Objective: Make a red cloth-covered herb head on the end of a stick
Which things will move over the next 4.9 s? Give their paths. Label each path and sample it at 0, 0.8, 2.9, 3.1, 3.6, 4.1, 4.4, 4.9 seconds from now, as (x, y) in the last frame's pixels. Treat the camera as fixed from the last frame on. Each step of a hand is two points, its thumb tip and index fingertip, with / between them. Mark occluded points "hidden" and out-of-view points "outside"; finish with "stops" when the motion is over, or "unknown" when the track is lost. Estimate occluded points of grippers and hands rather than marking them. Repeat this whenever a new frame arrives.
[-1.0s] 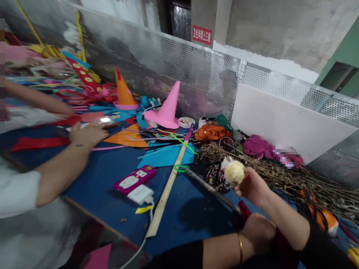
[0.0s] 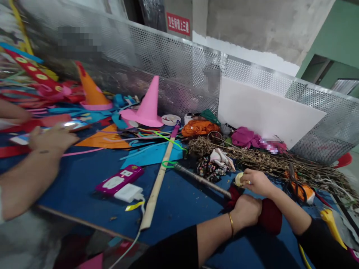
stick with red cloth-covered head: (233, 196) (232, 197) hidden (235, 199) (233, 197) (232, 196) (234, 193) (242, 206)
right hand: (245, 183)/(241, 183) (255, 165)/(254, 166) (226, 137)/(228, 128) (229, 134)/(229, 130) (235, 139)/(233, 139) (242, 141)/(240, 137) (301, 206)/(294, 189) (287, 245)/(303, 210)

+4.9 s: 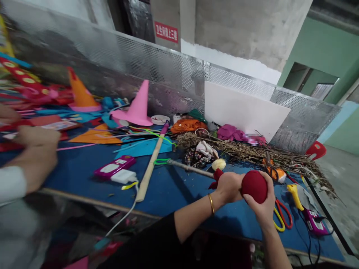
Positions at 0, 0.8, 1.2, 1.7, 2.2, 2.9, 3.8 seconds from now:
stick with red cloth-covered head: (217, 177) (220, 188) stops
left hand: (246, 190)/(244, 183) (242, 198)/(241, 198) stops
right hand: (245, 194)/(260, 174) (244, 185)/(246, 190) (247, 182)/(246, 189) (247, 184)/(247, 192) (249, 184)/(245, 187) (250, 182)/(246, 180) (244, 193)/(246, 191)

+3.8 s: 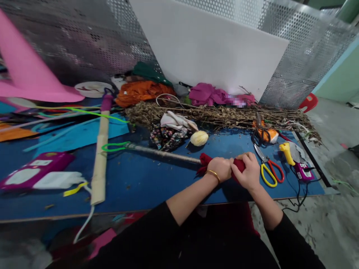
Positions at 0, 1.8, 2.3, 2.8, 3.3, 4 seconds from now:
stick with red cloth-covered head: (204, 162) (258, 146) (269, 151) (272, 145) (258, 156) (257, 163)
left hand: (232, 167)/(231, 165) (250, 158)/(258, 144) (261, 165)/(254, 153) (262, 160)/(268, 149) (257, 157)/(248, 157) (254, 163)/(244, 161)
right hand: (234, 165)/(236, 162) (310, 146)/(286, 129) (324, 176)/(354, 125) (342, 138)/(311, 118) (312, 147)/(288, 132) (252, 201)/(303, 147)

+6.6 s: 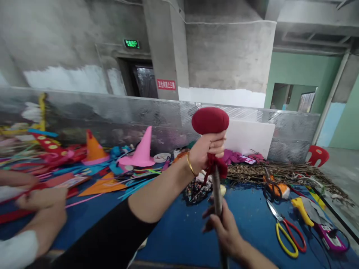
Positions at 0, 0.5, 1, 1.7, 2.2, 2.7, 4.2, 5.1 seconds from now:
stick with red cloth-covered head: (214, 164) (206, 207) (203, 212) (199, 205) (201, 201) (201, 204) (251, 198) (221, 215)
left hand: (228, 133)/(221, 142) (220, 182)/(209, 189) (217, 189)/(207, 194) (210, 181)/(202, 192) (211, 180)/(204, 189) (212, 184)/(206, 191) (253, 207)/(249, 210) (244, 215)/(244, 219)
right hand: (209, 217)/(209, 199) (227, 178)/(228, 165) (206, 169)/(205, 165) (203, 216)/(207, 220) (204, 207)/(215, 197) (202, 207)/(206, 211) (269, 194)/(265, 196) (248, 207)/(250, 202)

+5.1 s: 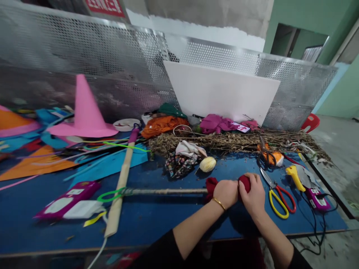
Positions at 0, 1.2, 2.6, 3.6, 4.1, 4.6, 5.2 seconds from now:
smartphone: (240, 127) (239, 128) (236, 113) (232, 120) stops
right hand: (242, 182)/(244, 177) (237, 129)/(244, 124) (231, 118)/(244, 114) (226, 122)/(241, 117) (248, 162)/(246, 159) (243, 181)/(237, 182) (238, 189)/(235, 185)

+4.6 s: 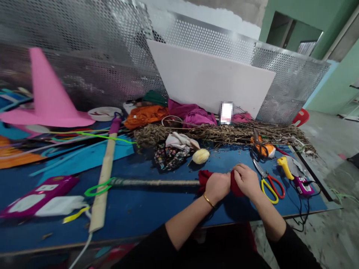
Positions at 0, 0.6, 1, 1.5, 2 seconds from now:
stick with red cloth-covered head: (204, 181) (204, 182) (203, 183) (202, 165) (221, 160)
left hand: (229, 180)/(228, 181) (230, 180)/(229, 182) (229, 179)/(229, 174) (233, 167)/(228, 168) (263, 142)/(257, 142)
right hand: (236, 172)/(231, 173) (232, 180)/(228, 176) (233, 179)/(229, 176) (258, 177)/(252, 161) (234, 154)/(225, 149)

